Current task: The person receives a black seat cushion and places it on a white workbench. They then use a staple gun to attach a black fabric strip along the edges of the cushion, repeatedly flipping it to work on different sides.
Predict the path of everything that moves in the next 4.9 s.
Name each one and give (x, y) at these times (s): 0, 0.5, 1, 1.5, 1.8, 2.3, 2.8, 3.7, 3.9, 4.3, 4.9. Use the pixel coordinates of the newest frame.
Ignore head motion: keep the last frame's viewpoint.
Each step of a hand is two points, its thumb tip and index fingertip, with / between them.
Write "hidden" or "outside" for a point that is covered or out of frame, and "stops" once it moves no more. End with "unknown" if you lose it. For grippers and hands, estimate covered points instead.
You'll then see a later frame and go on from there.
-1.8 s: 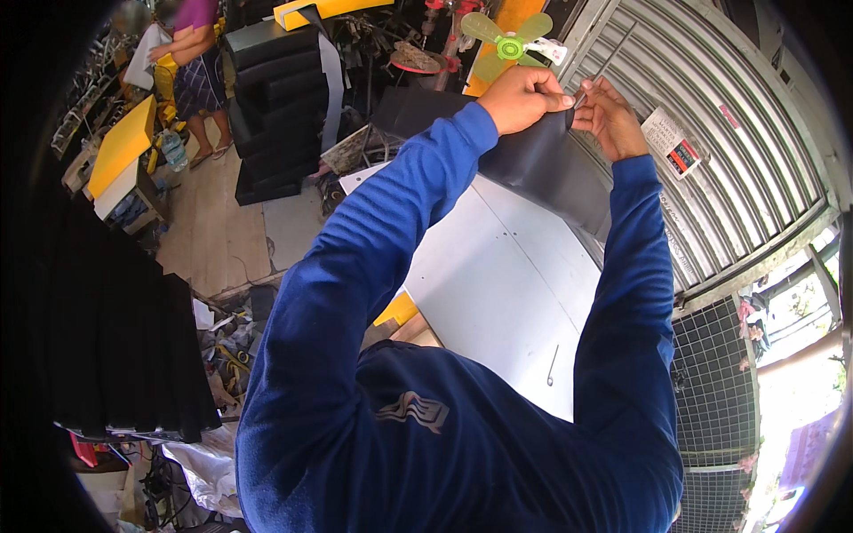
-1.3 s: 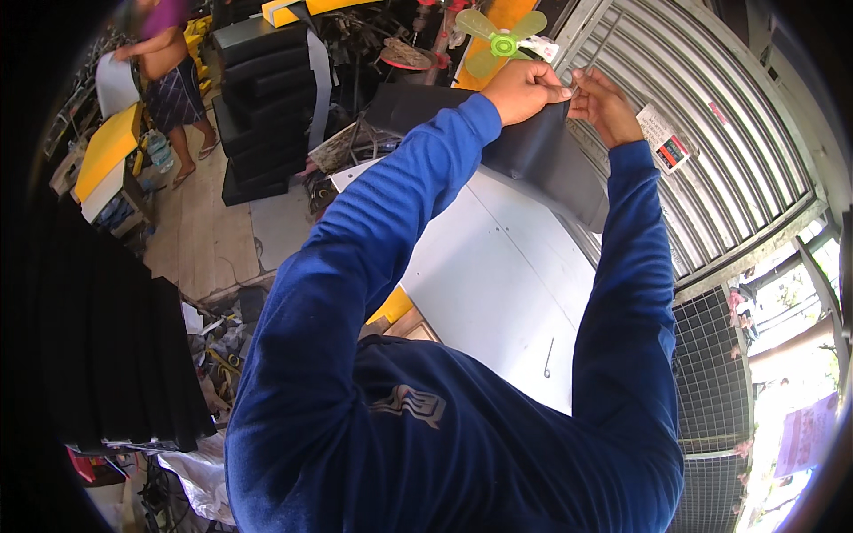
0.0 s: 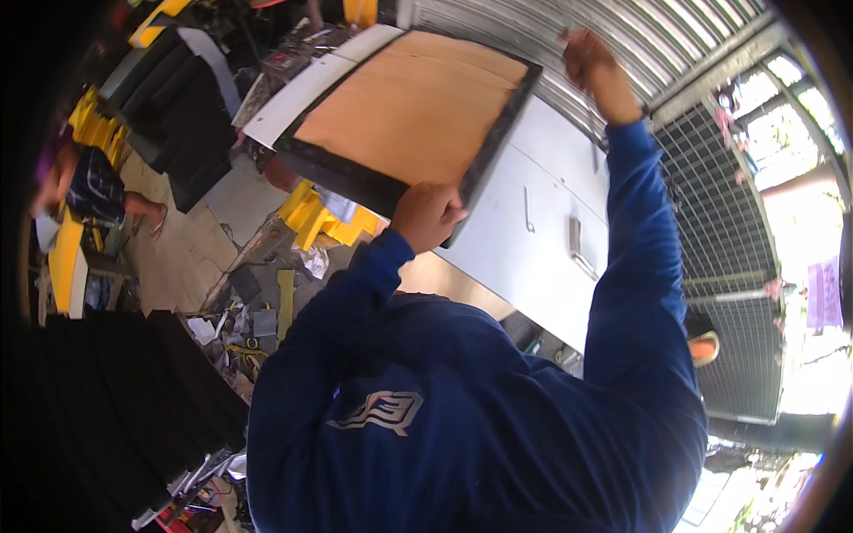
black seat cushion with plywood back: (407, 113) (428, 131) (430, 124) (434, 119) (427, 126) (418, 120) (429, 112) (428, 97) (430, 104) (430, 108) (416, 117)
long metal rod: (589, 107) (555, 228) (552, 217) stops
silver staple gun: (578, 248) (578, 248) (578, 248) (578, 248) (578, 248) (578, 248) (571, 236) (463, 254) (468, 242) (521, 267) (544, 261)
left hand: (460, 212)/(450, 210) (420, 237)/(432, 219) (424, 232)/(427, 220) (436, 237)/(439, 227) (450, 241)/(444, 230) (460, 227)/(452, 222) (445, 223)/(476, 170) (487, 220)/(512, 175) (523, 235)/(559, 219) (480, 236)/(468, 211) (421, 231)/(412, 229)
right hand: (572, 49)/(564, 52) (547, 240)/(552, 239) (460, 247)/(461, 222) (456, 240)/(463, 236) (457, 249)/(465, 239) (466, 235)/(474, 236) (550, 227)/(566, 230) (449, 262)/(461, 277) (448, 258)/(454, 269) (506, 268)/(516, 281) (437, 218)/(426, 200)

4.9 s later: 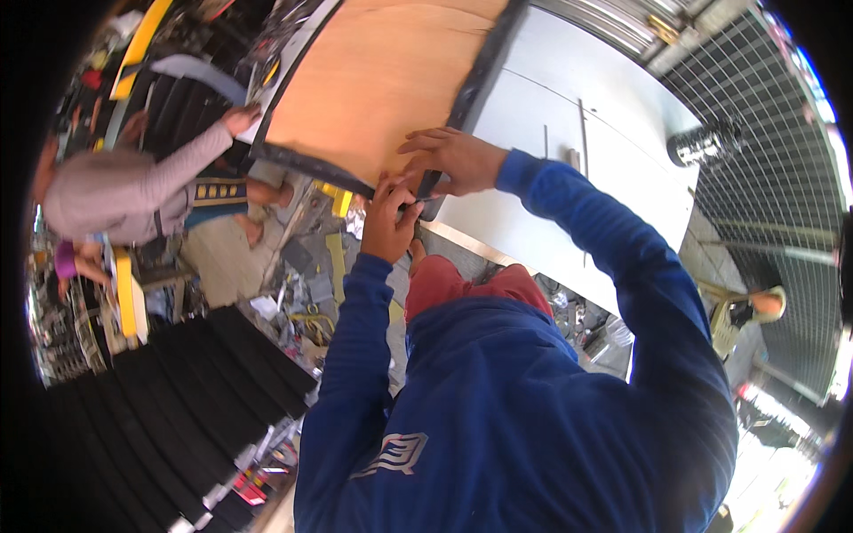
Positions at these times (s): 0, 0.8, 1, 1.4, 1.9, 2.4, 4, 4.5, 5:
black seat cushion with plywood back: (386, 77) (377, 76) (376, 78) (377, 95) (379, 69) (383, 83) (343, 93) stops
silver staple gun: (574, 161) (574, 161) (574, 161) (574, 161) (574, 161) (573, 182) (415, 211) (425, 206) (434, 202)
left hand: (418, 204)/(408, 205) (424, 203)/(411, 207) (428, 205)/(417, 214) (428, 207)/(421, 219) (409, 198)/(394, 209) (391, 198)/(371, 192) (478, 185)/(495, 160) (456, 161)/(480, 143) (471, 311)/(489, 312)
right hand: (434, 187)/(415, 171) (410, 181)/(382, 167) (425, 180)/(369, 167) (420, 187)/(363, 169) (398, 155)/(373, 135) (556, 176)/(577, 168) (426, 218)/(440, 206) (448, 250)/(456, 246) (445, 217)/(464, 218)

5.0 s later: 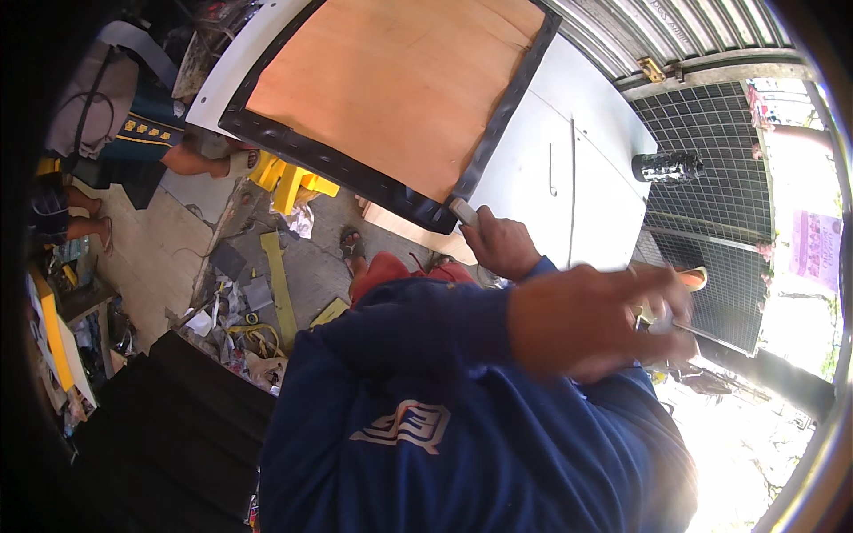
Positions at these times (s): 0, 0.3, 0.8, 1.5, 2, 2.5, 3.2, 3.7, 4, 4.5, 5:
black seat cushion with plywood back: (397, 83) (397, 83) (397, 83) (399, 55) (449, 74) (472, 76) (479, 74) (471, 77) (467, 75) (461, 82) (457, 91)
silver staple gun: (468, 216) (469, 210) (454, 220) (559, 195) (568, 208) (568, 228) stops
small hooked wire tool: (550, 171) (550, 171) (550, 171) (550, 171) (550, 171) (540, 186) (526, 207) (489, 246) (487, 237) stops
left hand: (608, 337)/(652, 341) (572, 217)/(604, 213) (601, 323)/(637, 323) (279, 96)/(250, 79) (413, 178)/(364, 167) (411, 223)/(401, 195) (432, 219)/(423, 189) (437, 195)/(443, 185) (448, 212)/(459, 184) (476, 233)/(475, 177) (469, 234)/(467, 180)
right hand: (467, 229)/(482, 229) (469, 228)/(472, 214) (455, 233)/(473, 230) (540, 193)/(558, 195) (559, 196)/(569, 193) (524, 170)/(526, 167) (502, 222)/(511, 210) (483, 242)/(477, 234) (488, 238)/(480, 225) stops

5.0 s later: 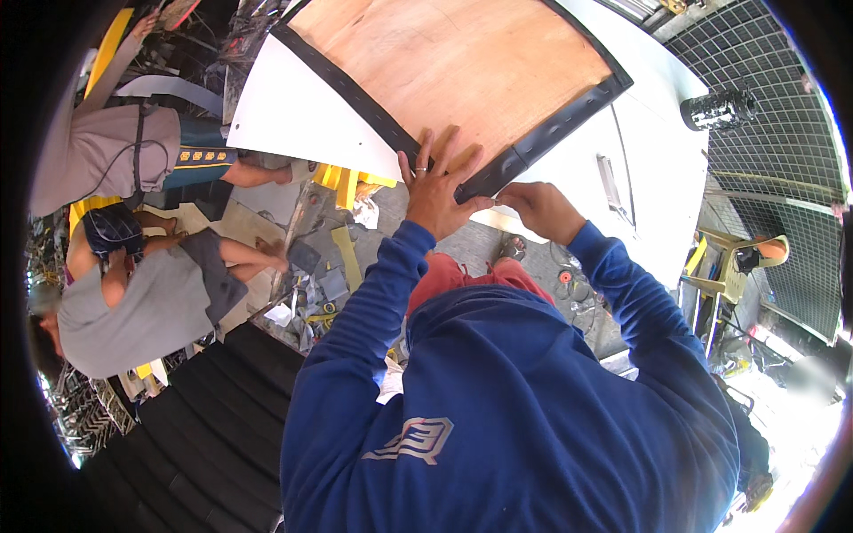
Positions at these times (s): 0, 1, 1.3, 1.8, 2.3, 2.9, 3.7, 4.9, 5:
black seat cushion with plywood back: (446, 67) (449, 40) (448, 35) (436, 39) (450, 57) (463, 69) (480, 87) (460, 76) (456, 73)
small hooked wire tool: (496, 200) (501, 202) (483, 201) (493, 228) (491, 209) (480, 199) (478, 197) (484, 206) (480, 204)
left hand: (491, 206)/(480, 152) (492, 193)/(491, 138) (490, 194)/(477, 134) (474, 221)/(470, 215) (400, 218)/(383, 187) unknown
right hand: (508, 202)/(499, 200) (509, 208)/(500, 206) (491, 199)/(486, 194) (513, 232)/(505, 229) (510, 213)/(510, 207) (500, 203)/(499, 203) (499, 198)/(503, 205) (490, 214)/(491, 216) (488, 212)/(488, 218)

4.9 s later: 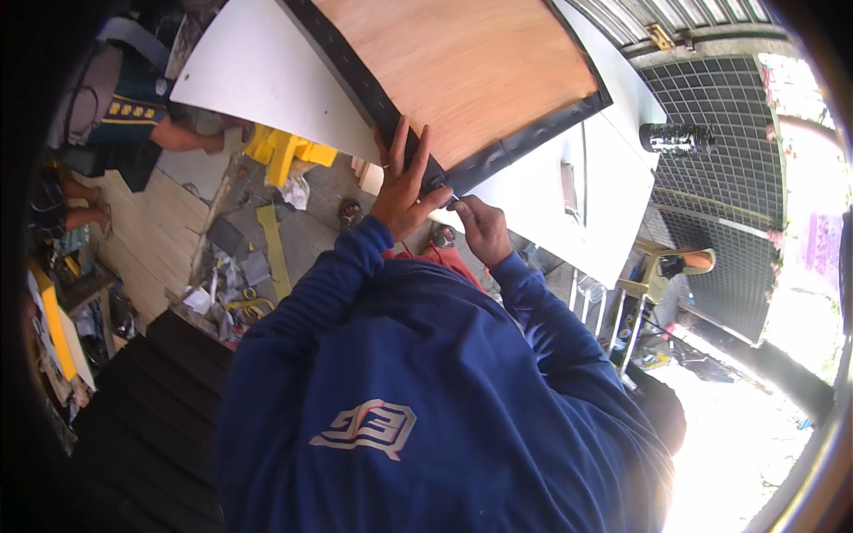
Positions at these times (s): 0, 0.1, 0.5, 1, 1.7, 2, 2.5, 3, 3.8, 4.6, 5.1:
black seat cushion with plywood back: (453, 60) (450, 56) (449, 42) (452, 20) (441, 33) (448, 26) (442, 29) (438, 39) hidden (453, 20) (450, 21)
small hooked wire tool: (454, 197) (450, 194) (440, 191) (407, 184) (446, 217) (445, 195) (445, 200) (442, 199) (433, 190) (423, 180) (419, 174)
left hand: (449, 192)/(428, 129) (444, 188)/(426, 129) (431, 184)/(414, 125) (411, 178)/(400, 125) (344, 195)/(340, 172) (441, 183)/(450, 108) (440, 190)/(440, 115) (441, 195)/(438, 117) unknown
right hand: (456, 206)/(454, 208) (456, 204)/(452, 210) (446, 202)/(440, 214) (413, 198)/(415, 197) (458, 235)/(447, 241) (444, 215)/(436, 218) (447, 213)/(429, 228) (450, 213)/(433, 230) (434, 202)/(412, 210) (418, 192)/(398, 198) (413, 182)/(393, 189)

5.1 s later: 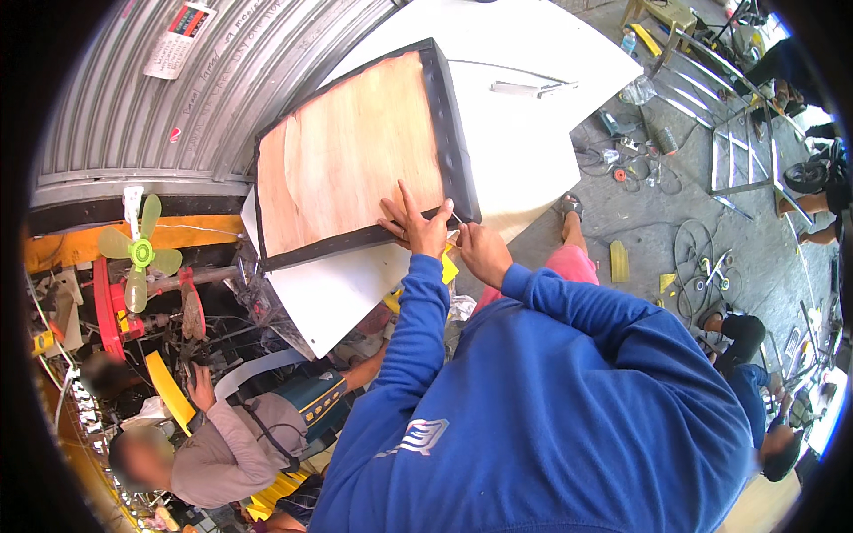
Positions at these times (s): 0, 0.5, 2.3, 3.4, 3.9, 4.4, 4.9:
long metal rod: (504, 68) (504, 68) (504, 68) (504, 68) (504, 68) (504, 68) (485, 70)
small hooked wire tool: (458, 220) (452, 222) (487, 208) (479, 213) (467, 242) (476, 169) (482, 111)
left hand: (450, 204)/(398, 182) (445, 205)/(388, 185) (472, 214)/(458, 193) (460, 203)/(447, 189) (454, 235)/(451, 223) (475, 223)/(445, 200) (474, 231)/(452, 223)
right hand: (460, 227)/(464, 243) (456, 229)/(455, 242) (500, 219)/(489, 226) (479, 217)/(481, 235) (478, 248)/(485, 246) (518, 127)/(514, 120) (492, 83)/(493, 74)

